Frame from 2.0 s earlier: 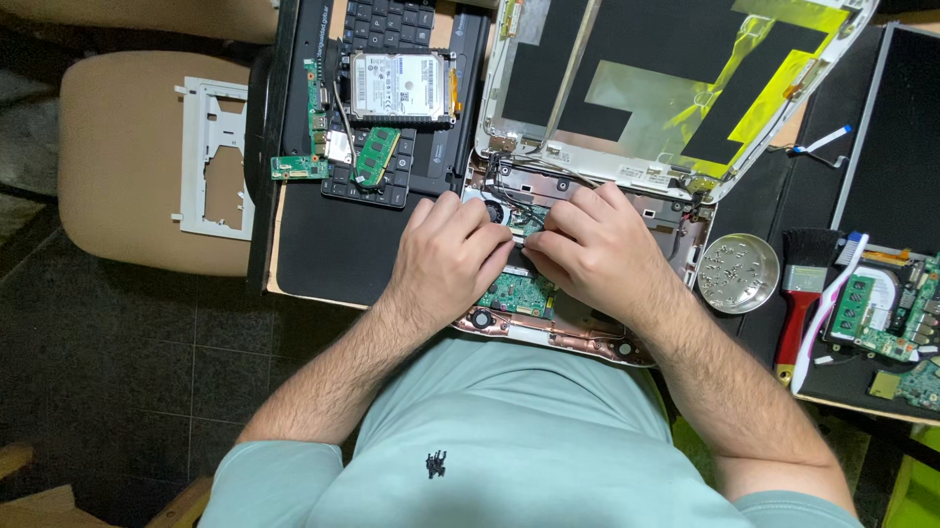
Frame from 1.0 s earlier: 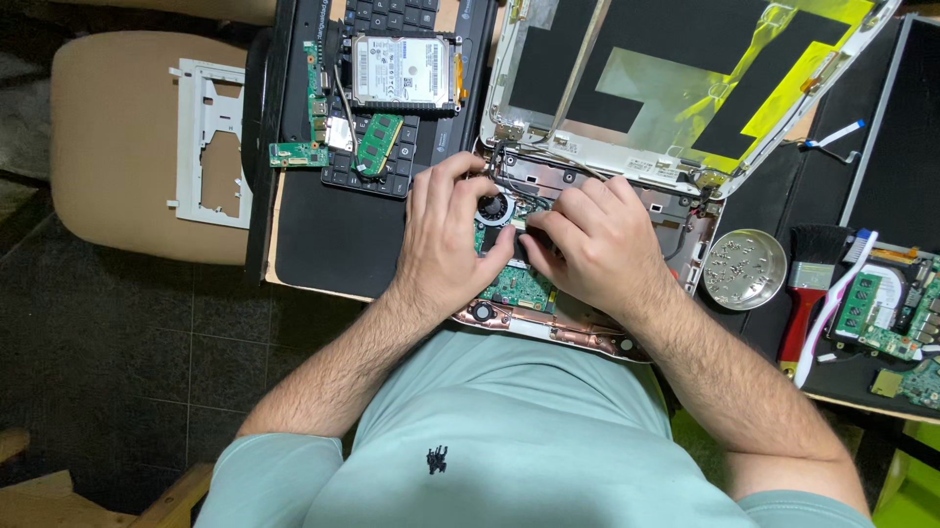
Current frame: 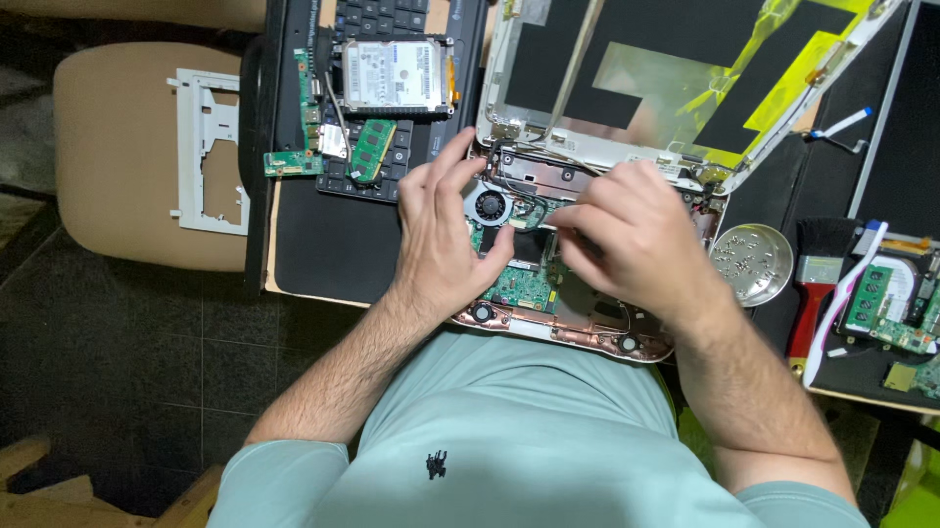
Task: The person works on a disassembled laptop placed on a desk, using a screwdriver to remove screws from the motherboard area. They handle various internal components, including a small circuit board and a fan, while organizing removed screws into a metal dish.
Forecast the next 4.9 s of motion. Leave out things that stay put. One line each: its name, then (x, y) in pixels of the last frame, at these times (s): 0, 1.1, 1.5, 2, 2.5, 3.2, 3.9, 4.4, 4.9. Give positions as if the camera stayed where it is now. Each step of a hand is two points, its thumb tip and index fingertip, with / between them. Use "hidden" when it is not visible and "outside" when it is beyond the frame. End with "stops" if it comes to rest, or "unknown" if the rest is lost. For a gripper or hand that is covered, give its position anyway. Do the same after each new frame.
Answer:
left hand: (503, 225)/(487, 166) (525, 229)/(528, 228) (532, 229)/(531, 228) (532, 231)/(530, 225) (529, 230)/(529, 224) (533, 230)/(532, 223) (533, 234)/(533, 225) (562, 250)/(557, 226) (564, 248)/(560, 228)
right hand: (558, 229)/(562, 222) (585, 226)/(580, 220) (577, 221)/(581, 218) (576, 223)/(582, 222) (573, 221)/(580, 221) (577, 227)/(580, 214) (575, 228)/(577, 212) (581, 251)/(581, 238) (575, 250)/(578, 237)

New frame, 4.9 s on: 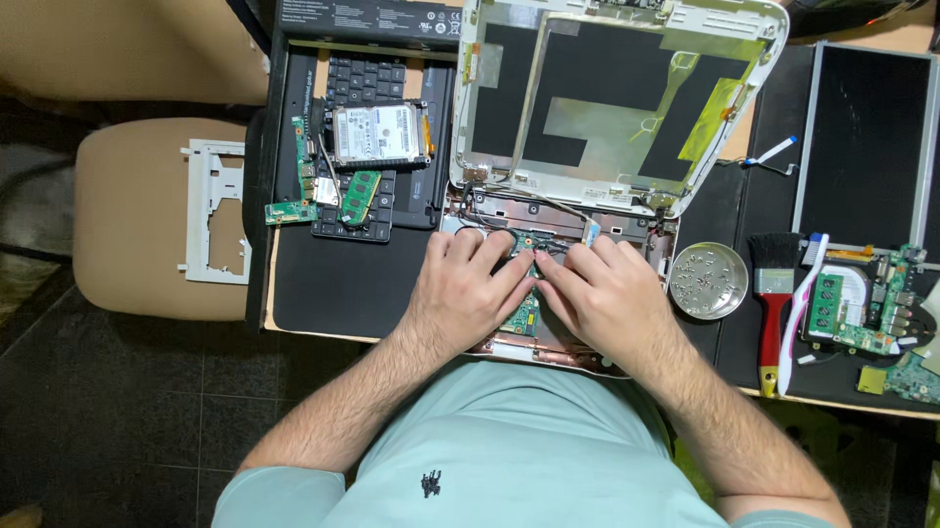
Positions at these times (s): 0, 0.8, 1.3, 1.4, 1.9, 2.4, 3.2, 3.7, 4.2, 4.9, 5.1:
left hand: (532, 275)/(527, 258) (521, 253)/(515, 256) (525, 249)/(517, 249) (526, 249)/(518, 248) (527, 256)/(519, 253) (527, 246)/(518, 253) (533, 295)/(528, 260) (534, 307)/(525, 272) (404, 265)/(386, 281) (359, 233)/(353, 230) (371, 234)/(367, 222)
right hand: (543, 277)/(545, 265) (575, 352)/(568, 350) (575, 334)/(571, 334) stops

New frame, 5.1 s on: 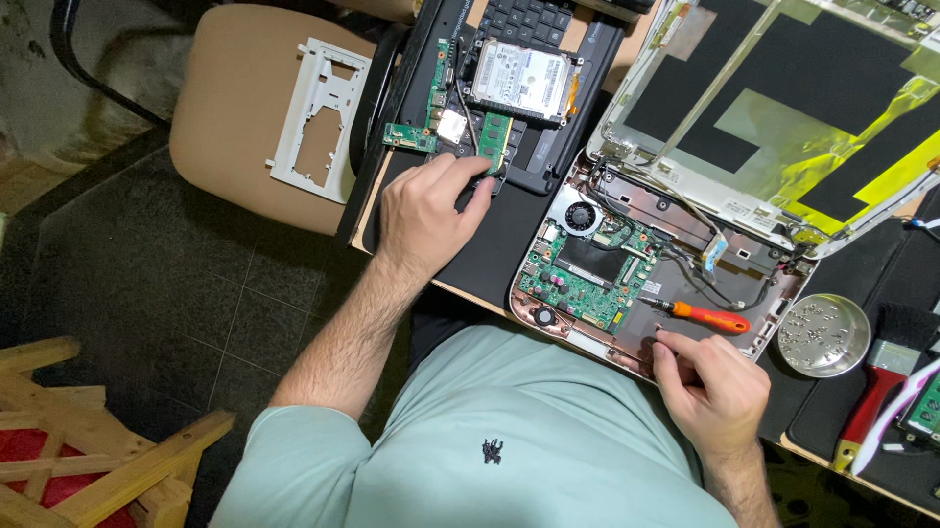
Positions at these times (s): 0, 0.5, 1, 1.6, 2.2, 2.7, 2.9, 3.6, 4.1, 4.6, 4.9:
green RAM stick: (493, 141) (492, 144) (496, 148) (512, 167) (603, 350) (611, 308) (606, 261) (586, 255) stops
left hand: (486, 179)/(486, 165) (510, 164)/(469, 147) (500, 168)/(475, 150) (501, 177)/(501, 169) (588, 325)/(589, 298) (594, 291)/(601, 283) (558, 245)/(567, 232) (580, 350)/(585, 239) (585, 340)/(588, 244) (579, 338)/(574, 234) (580, 338)/(577, 237)
right hand: (660, 340)/(660, 340) (659, 341)/(659, 341) (661, 342)/(659, 341) (661, 340)/(658, 337) (628, 340)/(626, 317) (626, 302)/(623, 306) (628, 264)/(620, 249) (606, 251)/(601, 253) (608, 253)/(602, 255) (603, 257)/(603, 260) (607, 261)/(605, 263)

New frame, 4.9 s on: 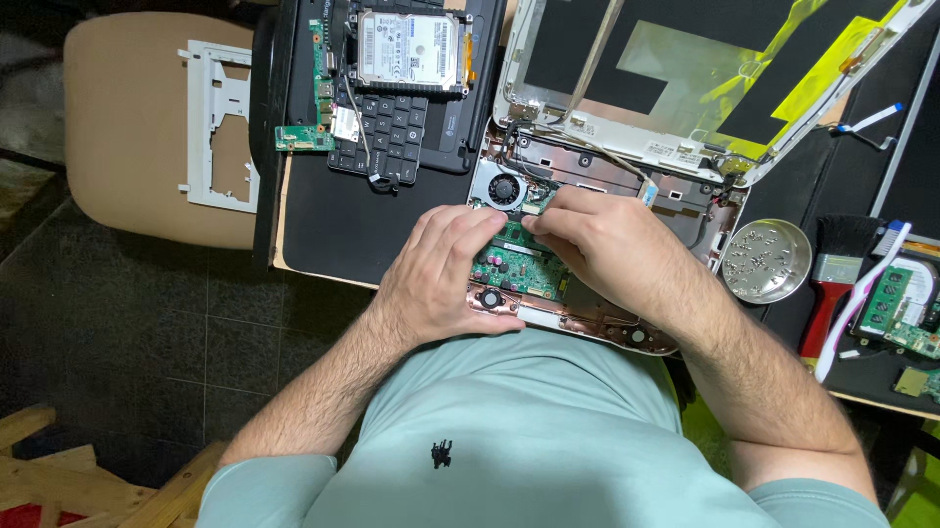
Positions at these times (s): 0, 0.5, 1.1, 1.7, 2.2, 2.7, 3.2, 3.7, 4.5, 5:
L-shaped green circuit board: (323, 95) (323, 95) (323, 95) (323, 95) (323, 95) (323, 95) (323, 95) (309, 108) (571, 261) (582, 268)
orange-handled screwdriver: (648, 265) (648, 265) (648, 265) (648, 265) (648, 265) (648, 265) (648, 265) (648, 265) (643, 266) (690, 323)
left hand: (530, 318)/(502, 218) (531, 317)/(517, 236) (534, 319)/(515, 240) (535, 315)/(514, 238) (533, 326)/(513, 244) (495, 271)/(466, 278) (312, 158)/(289, 107) (309, 166)/(290, 140) (546, 308)/(548, 280) (558, 316)/(562, 289)
right hand: (542, 233)/(540, 236) (546, 236)/(548, 233) (550, 234)/(546, 230) (554, 237)/(552, 223) (544, 251)/(551, 247) (645, 325)/(655, 327) (646, 319)/(659, 323) (639, 317)/(649, 324) (676, 273)/(673, 267) (708, 334)/(727, 282)

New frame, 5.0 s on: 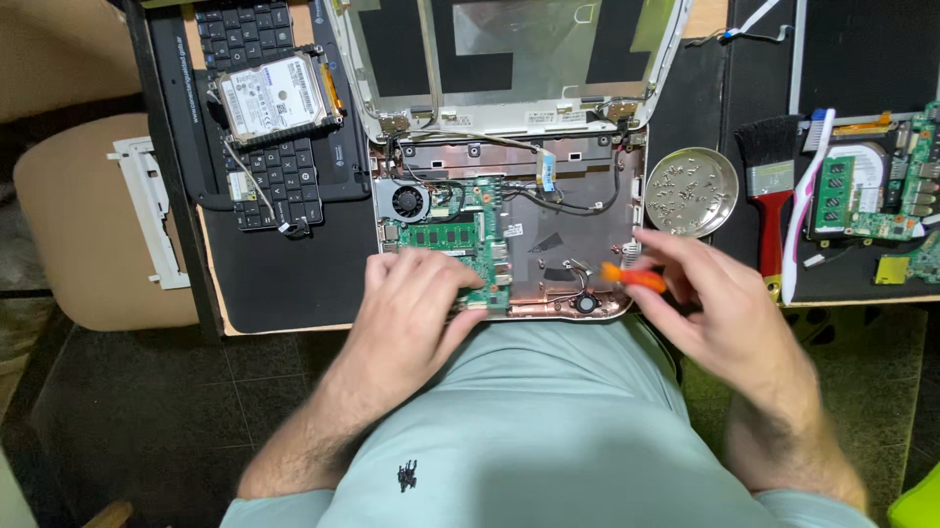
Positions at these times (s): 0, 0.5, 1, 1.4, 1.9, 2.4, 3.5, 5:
L-shaped green circuit board: (495, 257) (588, 262) (624, 262) (616, 260) (571, 250) (545, 243) (408, 229) hidden
orange-handled screwdriver: (632, 276) (672, 264) (675, 263) (667, 266) (621, 248) (584, 241) (456, 217) (462, 219)
left hand: (483, 310)/(480, 283) (575, 319)/(560, 288) (544, 262)/(512, 203) (538, 252)/(507, 185) (494, 225)/(493, 208) (406, 154)/(357, 129) (392, 159)/(381, 164) (387, 159)/(381, 165)
right hand: (640, 285)/(638, 230) (606, 280)/(650, 274) (613, 280)/(658, 274) (611, 280)/(653, 279) (579, 267)/(615, 256) (563, 259)/(585, 237) (442, 224)/(409, 161) (448, 215)/(417, 180)

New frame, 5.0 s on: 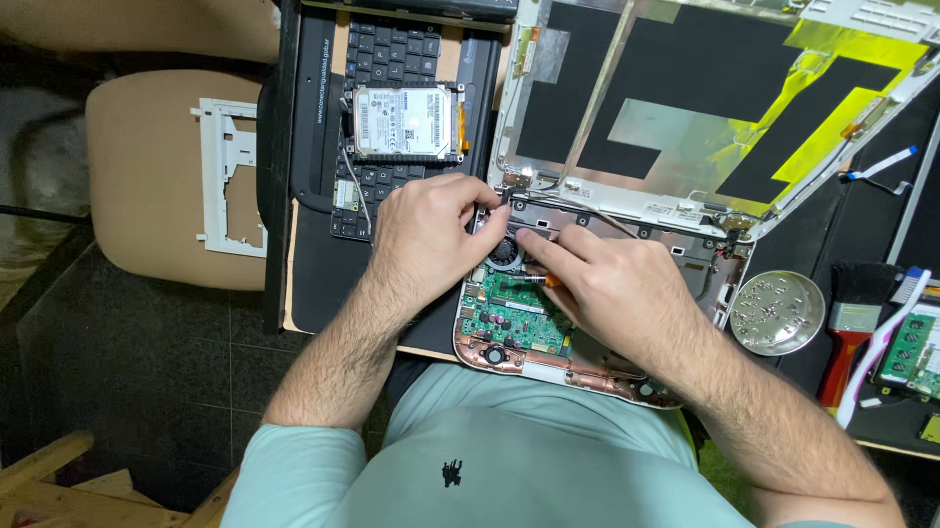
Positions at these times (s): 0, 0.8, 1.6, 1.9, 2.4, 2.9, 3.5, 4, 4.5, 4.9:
orange-handled screwdriver: (554, 280) (549, 283) (540, 266) (541, 262) (538, 273) stops
left hand: (502, 208)/(493, 211) (498, 207)/(489, 215) (502, 211)/(487, 218) (497, 210)/(489, 221) (495, 208)/(491, 219) (490, 211)/(494, 219) (488, 222)/(495, 213) stops
right hand: (544, 275)/(525, 236) (552, 272)/(525, 241) (536, 239)/(534, 240) (542, 242)/(535, 239) (538, 256)/(527, 238) (551, 251)/(540, 240) (552, 254)/(539, 242) (547, 253)/(534, 241) (548, 252)/(534, 243) (552, 260)/(537, 244)

